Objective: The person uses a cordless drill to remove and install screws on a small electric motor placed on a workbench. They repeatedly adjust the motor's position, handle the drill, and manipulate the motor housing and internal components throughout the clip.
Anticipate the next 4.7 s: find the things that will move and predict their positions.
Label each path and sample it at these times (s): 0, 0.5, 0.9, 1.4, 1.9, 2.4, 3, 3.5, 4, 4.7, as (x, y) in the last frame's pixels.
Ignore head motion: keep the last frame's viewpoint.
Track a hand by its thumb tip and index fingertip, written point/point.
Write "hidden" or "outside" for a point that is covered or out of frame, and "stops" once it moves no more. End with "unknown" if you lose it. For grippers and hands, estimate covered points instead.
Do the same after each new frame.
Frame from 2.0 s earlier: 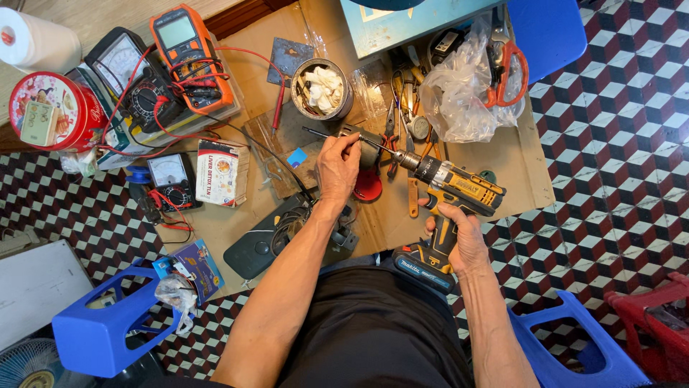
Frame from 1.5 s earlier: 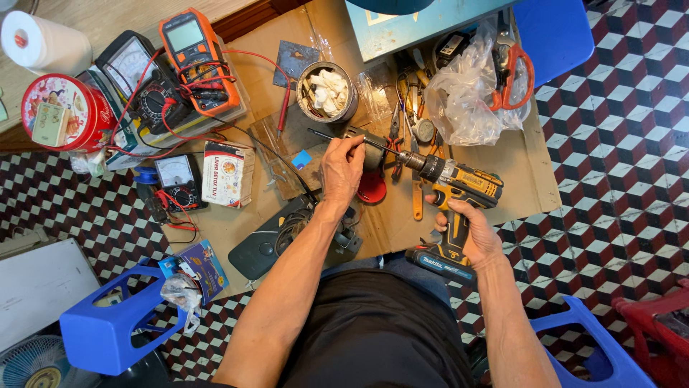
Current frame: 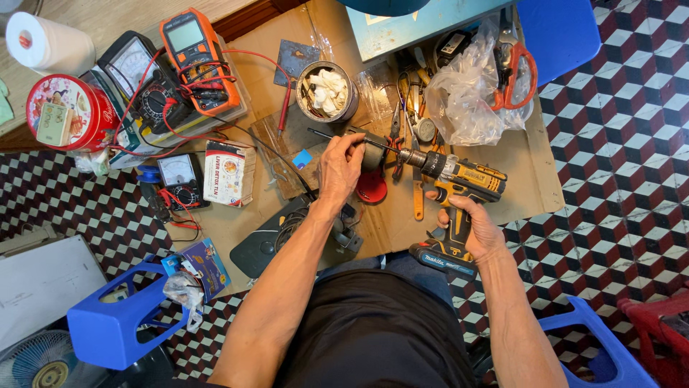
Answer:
yellow and black cordless drill: (460, 189) (466, 179) (475, 192) (600, 318) (613, 206) (475, 145) (447, 137) stops
red-handled pliers: (395, 140) (395, 140) (395, 140) (395, 140) (406, 134) (339, 173) (339, 153) (337, 149) (340, 154) (339, 148)
left hand: (363, 148)/(362, 137) (356, 143)/(358, 137) (376, 170)/(376, 168) (420, 175)/(407, 153) (422, 143)/(415, 135) (358, 174)/(364, 171) (355, 167)/(357, 147) (345, 156)/(342, 158) (336, 160)/(339, 167) (335, 151)/(329, 156)
right hand: (454, 197)/(442, 184) (457, 188)/(444, 181) (468, 203)/(456, 191) (577, 320)/(564, 295) (582, 222)/(577, 199) (458, 169)/(460, 165) (436, 156)/(443, 141) (436, 155)/(447, 142) (434, 152)/(441, 135) (434, 153)/(444, 141)

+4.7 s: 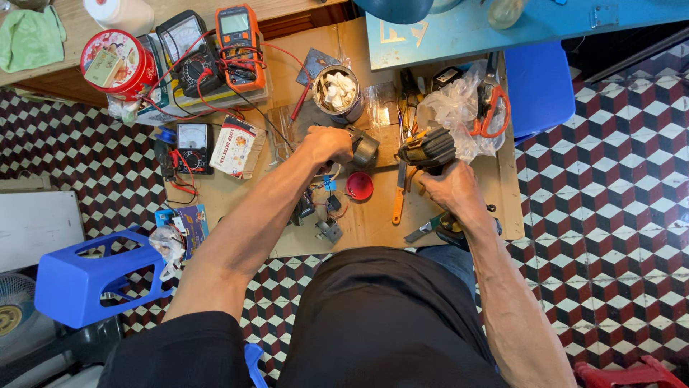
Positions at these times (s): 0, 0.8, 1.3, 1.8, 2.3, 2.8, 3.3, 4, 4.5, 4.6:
yellow and black cordless drill: (433, 160) (451, 193) (437, 192) (437, 191) (437, 191) (440, 188) (433, 195) (432, 188) (465, 193) (460, 196)
left hand: (339, 156)/(333, 160) (337, 158)/(335, 168) (327, 170)/(326, 169) (325, 171)/(324, 171) (325, 172)/(328, 171) (327, 168)/(325, 169) (324, 169)/(320, 174) (320, 172)/(318, 177) (332, 164)/(328, 164) (333, 166)/(330, 166)
right hand: (422, 173)/(433, 167) (435, 197)/(433, 189) (423, 197)/(419, 189) (424, 195)/(419, 188) (424, 195)/(419, 188) (429, 191)/(425, 189) (419, 198)/(412, 192) (418, 193)/(410, 187) (450, 199)/(446, 191) (445, 203)/(441, 193)

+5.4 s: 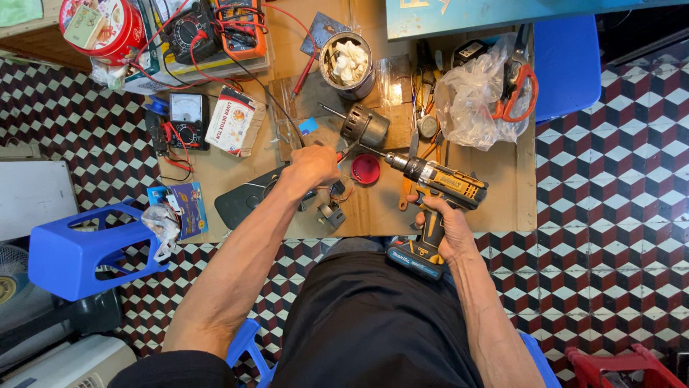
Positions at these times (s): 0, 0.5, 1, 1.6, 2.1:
left hand: (335, 165)/(327, 165) (328, 178)/(326, 185) (344, 170)/(334, 183) (343, 167)/(337, 180) (343, 167)/(337, 175)

